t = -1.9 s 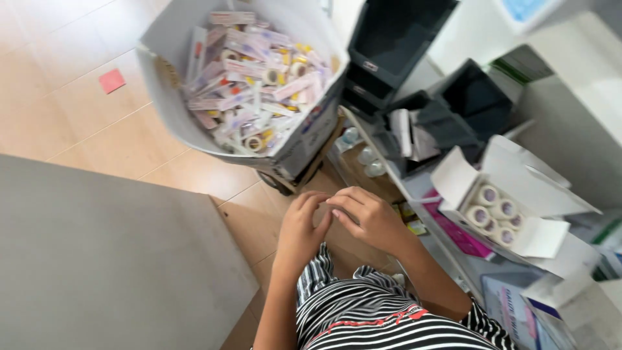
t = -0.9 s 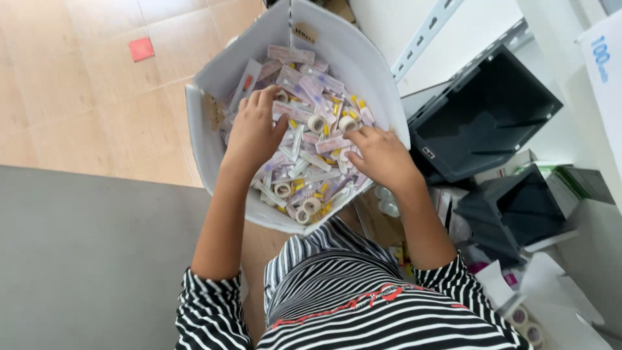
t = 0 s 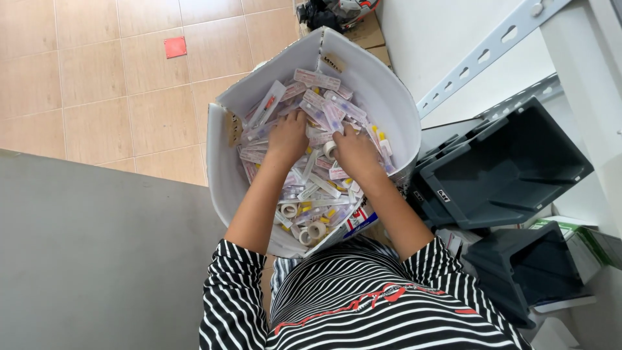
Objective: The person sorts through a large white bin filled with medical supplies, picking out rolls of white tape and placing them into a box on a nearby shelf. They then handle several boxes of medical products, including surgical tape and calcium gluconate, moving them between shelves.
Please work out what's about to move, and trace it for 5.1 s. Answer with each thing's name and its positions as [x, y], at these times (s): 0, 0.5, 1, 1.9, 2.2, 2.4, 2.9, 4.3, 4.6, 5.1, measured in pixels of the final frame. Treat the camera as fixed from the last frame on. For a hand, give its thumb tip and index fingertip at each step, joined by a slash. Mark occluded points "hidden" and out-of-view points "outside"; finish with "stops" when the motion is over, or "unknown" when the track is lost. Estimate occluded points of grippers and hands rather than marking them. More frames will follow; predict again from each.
white tape roll: [331, 149] [337, 150] [347, 164] [348, 177] [333, 207] [335, 197] [339, 198] [349, 181] [336, 183] [329, 181]
white tape roll: hidden hidden hidden [338, 158] [319, 190] [321, 184] [324, 185] [310, 174] stops
white tape roll: hidden hidden hidden hidden [305, 177] [306, 179] [310, 178] [293, 173] stops
left hand: [301, 135]/[299, 115] [307, 127]/[298, 123] [309, 133]/[293, 139] [300, 186]/[292, 184] [299, 176]/[310, 178] [305, 181]/[314, 175] [311, 189]/[318, 178] [305, 190]/[281, 158] stops
right hand: [337, 153]/[338, 140] [344, 145]/[346, 141] [353, 156]/[351, 151] [346, 176]/[340, 152] [334, 212]/[320, 177] [333, 197]/[323, 169] [333, 199]/[327, 171] [350, 184]/[335, 165] [341, 193]/[322, 156] [321, 200]/[327, 162]

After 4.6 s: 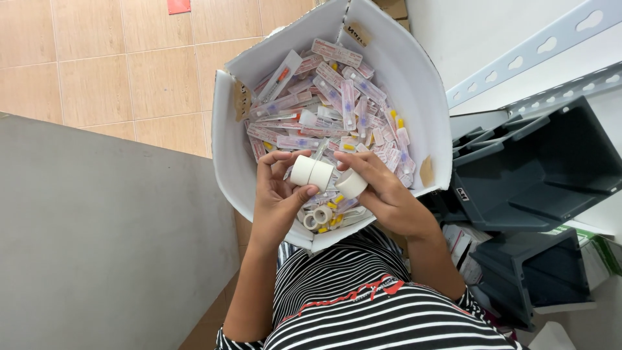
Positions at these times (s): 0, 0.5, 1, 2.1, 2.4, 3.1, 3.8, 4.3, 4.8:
white tape roll: [352, 184] [344, 182] [344, 186] [350, 187] [335, 172] [356, 162] [365, 150] [354, 153] [359, 148]
white tape roll: [321, 175] [325, 177] [324, 180] [335, 184] [330, 183] [356, 172] [374, 157] [360, 161] [350, 156]
white tape roll: [302, 170] [305, 174] [306, 175] [313, 183] [321, 199] [357, 185] [386, 166] [366, 172] [340, 163]
white tape roll: [296, 197] [296, 197] [296, 197] [296, 197] [296, 197] [296, 197] hidden hidden [312, 181]
left hand: [316, 188]/[291, 156] [319, 192]/[293, 159] [321, 194]/[295, 159] [335, 201]/[297, 163] [334, 204]/[315, 183] [309, 197]/[284, 167] [288, 180]/[288, 165] [286, 197]/[286, 191] [294, 199]/[308, 177]
right hand: [357, 195]/[336, 155] [334, 203]/[342, 161] [334, 205]/[339, 169] [338, 210]/[329, 163] [325, 216]/[323, 145] [353, 190]/[347, 151] [416, 176]/[368, 131] [385, 174]/[349, 138] [338, 177]/[353, 135]

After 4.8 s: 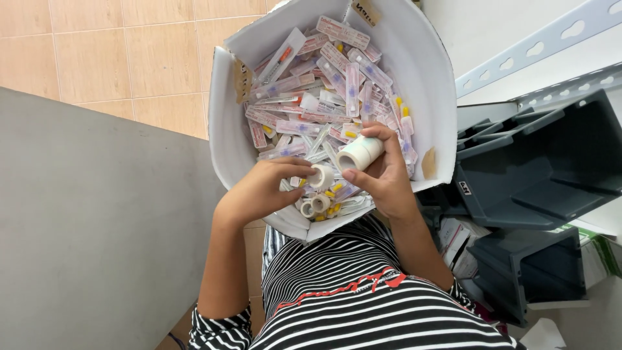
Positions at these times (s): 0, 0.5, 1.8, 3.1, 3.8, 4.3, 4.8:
white tape roll: [370, 147] [380, 151] [381, 176] [346, 140] [367, 135] [366, 136] [340, 160]
white tape roll: [361, 154] [362, 159] [360, 175] [342, 153] [364, 148] [361, 149] [350, 173]
white tape roll: [350, 160] [343, 167] [340, 173] [340, 168] [361, 161] [356, 162] [361, 187]
white tape roll: [320, 176] [311, 171] [319, 173] hidden [358, 176] [350, 176] [373, 203]
left hand: [300, 193]/[315, 172] [322, 189]/[303, 151] [335, 193]/[329, 156] [339, 187]/[341, 159] [268, 168]/[270, 161] [305, 179]/[312, 146] [300, 154]/[313, 134]
right hand: [346, 174]/[365, 133] [355, 181]/[377, 140] [340, 196]/[370, 159] [331, 190]/[349, 125] [352, 179]/[369, 131] [343, 183]/[366, 136] [384, 211]/[354, 149]

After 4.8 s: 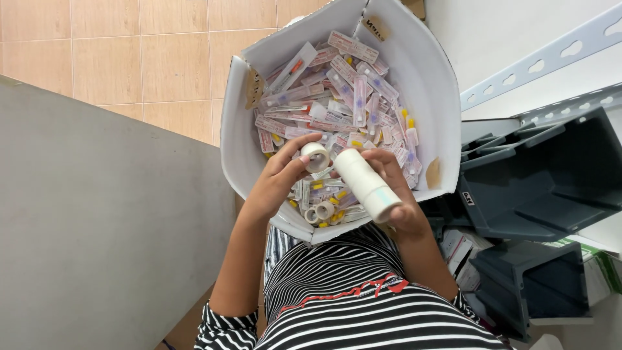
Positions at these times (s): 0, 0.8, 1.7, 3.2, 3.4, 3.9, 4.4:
white tape roll: [350, 162] [340, 164] [339, 166] [373, 149] [369, 150] [375, 144] [370, 148]
white tape roll: [360, 176] [350, 179] [347, 182] [372, 161] stops
white tape roll: [370, 190] [361, 194] [356, 200] [371, 174] stops
white tape roll: [383, 205] [373, 210] [365, 219] [370, 190] stops
white tape roll: [314, 157] [327, 152] [333, 151] [374, 136] [370, 138] [375, 132] [371, 136]
small bunch of white tape rolls: hidden hidden hidden hidden hidden [285, 180] [288, 200]
left hand: [308, 157]/[320, 138] [325, 166]/[328, 132] [350, 219]/[327, 129] [293, 141]/[295, 135] [288, 137]/[289, 127] [282, 172]/[286, 168] [285, 196]/[291, 192]
right hand: [394, 212]/[362, 153] [385, 220]/[349, 156] [369, 237]/[349, 160] [371, 199]/[382, 141] [367, 202]/[380, 143] [372, 201]/[382, 139] [368, 206]/[375, 146]

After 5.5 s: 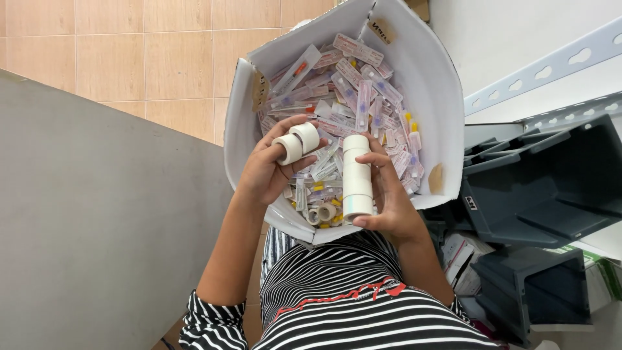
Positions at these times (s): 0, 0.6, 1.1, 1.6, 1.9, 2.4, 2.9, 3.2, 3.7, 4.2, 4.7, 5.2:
white tape roll: [356, 157] [365, 153] [367, 153] [367, 152] [365, 152] [363, 150] [368, 144] [373, 145] [380, 147] [377, 143] [377, 146] [406, 143]
white tape roll: [357, 172] [365, 166] [366, 167] [366, 166] [364, 165] [363, 163] [367, 159] [373, 161] [379, 163] [376, 159] [377, 162] [407, 156]
white tape roll: [358, 188] [365, 180] [365, 180] [365, 179] [364, 179] [363, 177] [367, 174] [372, 177] [379, 180] [376, 176] [377, 177] [409, 171]
white tape roll: [358, 206] [364, 198] [364, 198] [364, 196] [363, 196] [362, 194] [367, 192] [372, 196] [378, 200] [376, 197] [377, 197] [411, 190]
white tape roll: [356, 143] [367, 140] [367, 139] [368, 138] [366, 138] [364, 136] [368, 130] [373, 132] [380, 134] [377, 129] [378, 132] [405, 131]
small bunch of white tape rolls: [295, 143] [314, 156] [310, 154] [313, 158] [314, 159] [308, 161] [316, 169] [327, 189] [316, 203] [307, 214] [311, 217] [313, 220]
left hand: [290, 149]/[299, 115] [314, 158]/[323, 152] [306, 152]/[323, 132] [308, 152]/[330, 140] [307, 153]/[329, 141] [301, 158]/[319, 148] [318, 163]/[331, 157] [354, 182]/[344, 186] [326, 210]/[343, 198] [305, 214]/[312, 205] [308, 218]/[305, 209] [313, 224]/[316, 213]
right hand: [355, 224]/[358, 158] [362, 211]/[370, 152] [361, 210]/[370, 152] [360, 210]/[369, 152] [359, 210]/[367, 152] [359, 209]/[367, 150] [365, 206]/[374, 147] [372, 210]/[379, 150] [377, 214]/[386, 157] [376, 212]/[383, 154] [377, 212]/[383, 150] [417, 201]/[423, 146]

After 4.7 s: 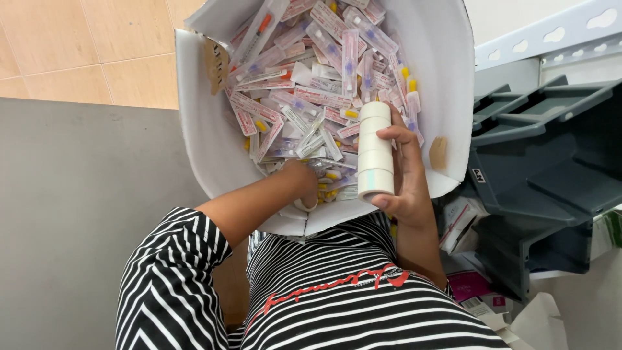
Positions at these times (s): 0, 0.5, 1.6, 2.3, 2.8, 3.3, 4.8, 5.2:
white tape roll: [375, 126] [407, 122] [408, 115] [389, 127] [393, 124] [396, 122] [373, 128] [338, 122]
white tape roll: [375, 144] [408, 136] [411, 130] [391, 140] [394, 137] [396, 135] [376, 140] [336, 139]
white tape roll: [375, 161] [410, 153] [413, 145] [394, 155] [396, 152] [397, 150] [379, 154] [334, 157]
white tape roll: [375, 184] [412, 175] [416, 166] [396, 173] [398, 169] [398, 168] [383, 172] [333, 177]
white tape roll: [375, 111] [406, 108] [406, 102] [388, 114] [392, 110] [396, 109] [371, 115] [339, 107]
small bunch of white tape rolls: [306, 201] [308, 205] [302, 200] [296, 201] [266, 146] [266, 157] [345, 183] [332, 229]
left hand: [303, 202]/[300, 192] [308, 209]/[312, 196] [299, 204]/[292, 197] [299, 204]/[306, 201] [266, 143]/[258, 121] [272, 156]/[265, 131] [338, 188]/[330, 175] [323, 233]/[326, 201]
right hand: [376, 201]/[381, 131] [419, 187]/[425, 124] [427, 176]/[430, 116] [403, 181]/[404, 124] [403, 174]/[406, 120] [404, 171]/[408, 120] [386, 177]/[386, 124] [329, 191]/[330, 126]

